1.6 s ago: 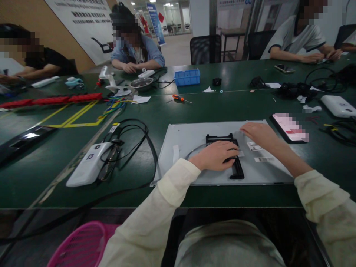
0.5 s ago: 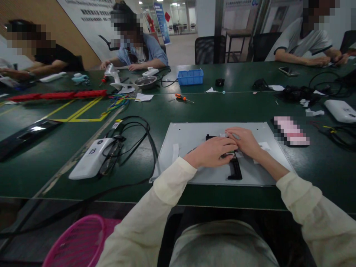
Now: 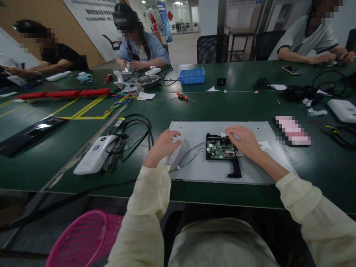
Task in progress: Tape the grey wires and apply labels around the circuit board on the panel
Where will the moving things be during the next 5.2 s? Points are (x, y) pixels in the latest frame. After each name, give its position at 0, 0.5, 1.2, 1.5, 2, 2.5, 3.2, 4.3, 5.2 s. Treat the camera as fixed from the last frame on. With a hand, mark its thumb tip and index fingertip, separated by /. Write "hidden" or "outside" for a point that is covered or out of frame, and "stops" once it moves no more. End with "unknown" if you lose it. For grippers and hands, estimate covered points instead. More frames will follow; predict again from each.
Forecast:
long white tape strip: (176, 148) (178, 151) (192, 160) stops
grey wires: (189, 155) (189, 155) (189, 155) (194, 152) (196, 150) (197, 149) (196, 150) stops
left hand: (180, 142)/(182, 137) (178, 141)/(178, 142) (185, 151)/(186, 152) (184, 151)/(185, 151) (192, 160)/(193, 154) (192, 160)/(187, 150) (191, 159)/(189, 151) (191, 160)/(193, 154) (193, 161)/(191, 150)
right hand: (229, 134)/(224, 135) (229, 134)/(224, 135) (210, 170)/(199, 158) (206, 192)/(194, 172) (205, 193)/(195, 171) (205, 190)/(195, 171) (206, 186)/(197, 174) (207, 185)/(199, 176) (208, 184)/(199, 177)

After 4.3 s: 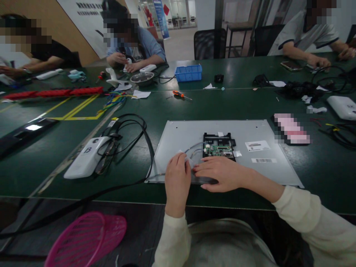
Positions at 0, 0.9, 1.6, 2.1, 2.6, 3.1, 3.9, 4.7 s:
long white tape strip: (187, 158) (188, 159) (189, 153) (176, 152) (159, 129) (161, 134) (165, 141) (165, 141)
small white tape piece: (237, 154) (237, 154) (237, 154) (237, 154) (237, 154) (250, 142) (249, 129) hidden
small white tape piece: (220, 134) (220, 134) (220, 134) (220, 134) (220, 134) (220, 134) (221, 133) (210, 120)
grey wires: (191, 154) (191, 154) (185, 158) stops
left hand: (187, 162)/(189, 155) (189, 163)/(187, 151) (191, 169)/(194, 167) (162, 149)/(165, 147) (158, 144)/(161, 140) (182, 143)/(184, 138) (222, 135)/(225, 132) (213, 140)/(213, 124)
right hand: (204, 189)/(195, 179) (205, 188)/(195, 181) (223, 144)/(215, 143) (242, 134)/(238, 134) (240, 155)/(235, 150) (253, 141)/(252, 142) (251, 128)/(249, 129) (233, 150)/(228, 126)

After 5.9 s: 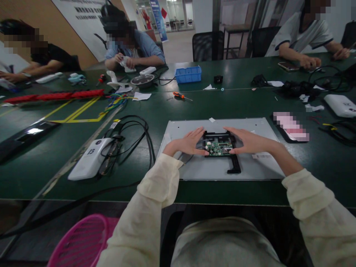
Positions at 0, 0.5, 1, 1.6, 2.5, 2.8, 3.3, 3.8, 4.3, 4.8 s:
small white tape piece: hidden hidden (252, 132) (252, 132) (252, 132) (252, 132) (252, 132) (252, 131) (252, 129) (236, 134)
right hand: (231, 153)/(224, 127) (231, 152)/(224, 128) (232, 154)/(225, 126) (230, 156)/(222, 127) (228, 155)/(221, 128) (228, 153)/(222, 127) (229, 154)/(224, 126) (246, 132)/(242, 118) (255, 133)/(249, 131) (239, 134)/(239, 133)

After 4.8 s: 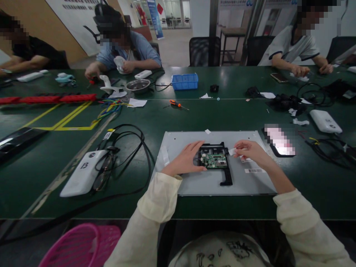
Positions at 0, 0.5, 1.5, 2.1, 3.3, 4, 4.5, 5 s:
small white tape piece: (232, 151) (229, 158) (229, 159) (231, 162) stops
small white tape piece: (207, 132) (207, 132) (207, 132) (207, 132) (214, 136) (214, 144) stops
left hand: (206, 170)/(205, 141) (206, 170)/(205, 141) (224, 168)/(230, 161) (212, 171)/(217, 157) (205, 171)/(213, 160) (201, 172)/(213, 161) (200, 172)/(212, 162) (193, 170)/(199, 157)
right hand: (234, 151)/(234, 149) (231, 158)/(233, 157) (230, 160)/(229, 159) (228, 139)/(224, 137) (219, 140)/(217, 141) (218, 147)/(217, 148) (218, 148)/(216, 150) (222, 147)/(219, 145)

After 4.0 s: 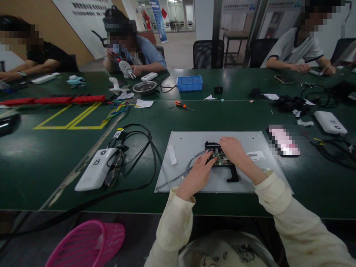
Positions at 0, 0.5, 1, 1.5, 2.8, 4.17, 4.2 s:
long white tape strip: (172, 155) (172, 155) (172, 155) (172, 155) (192, 162) (194, 165) (195, 165)
left hand: (207, 169)/(218, 159) (206, 169)/(218, 159) (200, 166)/(205, 154) (169, 153)/(172, 145) (186, 159)/(187, 152) (194, 169)/(189, 156) (193, 169)/(188, 156)
right hand: (223, 145)/(221, 146) (223, 147)/(221, 148) (227, 145)/(224, 144) (228, 152)/(222, 149) (206, 185)/(199, 171) (209, 178)/(203, 170) (211, 175)/(204, 168)

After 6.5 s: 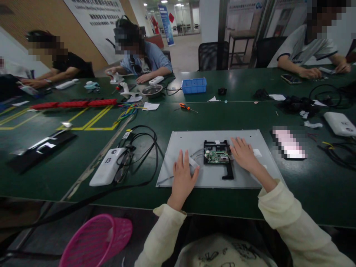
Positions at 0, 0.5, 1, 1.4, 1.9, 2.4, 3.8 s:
long white tape strip: (194, 163) (193, 161) (193, 159) (187, 152) (183, 148) (179, 147) (179, 150)
small white tape piece: hidden hidden (231, 154) (231, 154) (244, 147) hidden (241, 146)
right hand: (232, 148)/(232, 139) (232, 147)/(232, 138) (234, 153)/(230, 150) (233, 156)/(230, 151) (246, 145)/(246, 143) (229, 143)/(226, 137) (221, 157)/(219, 139)

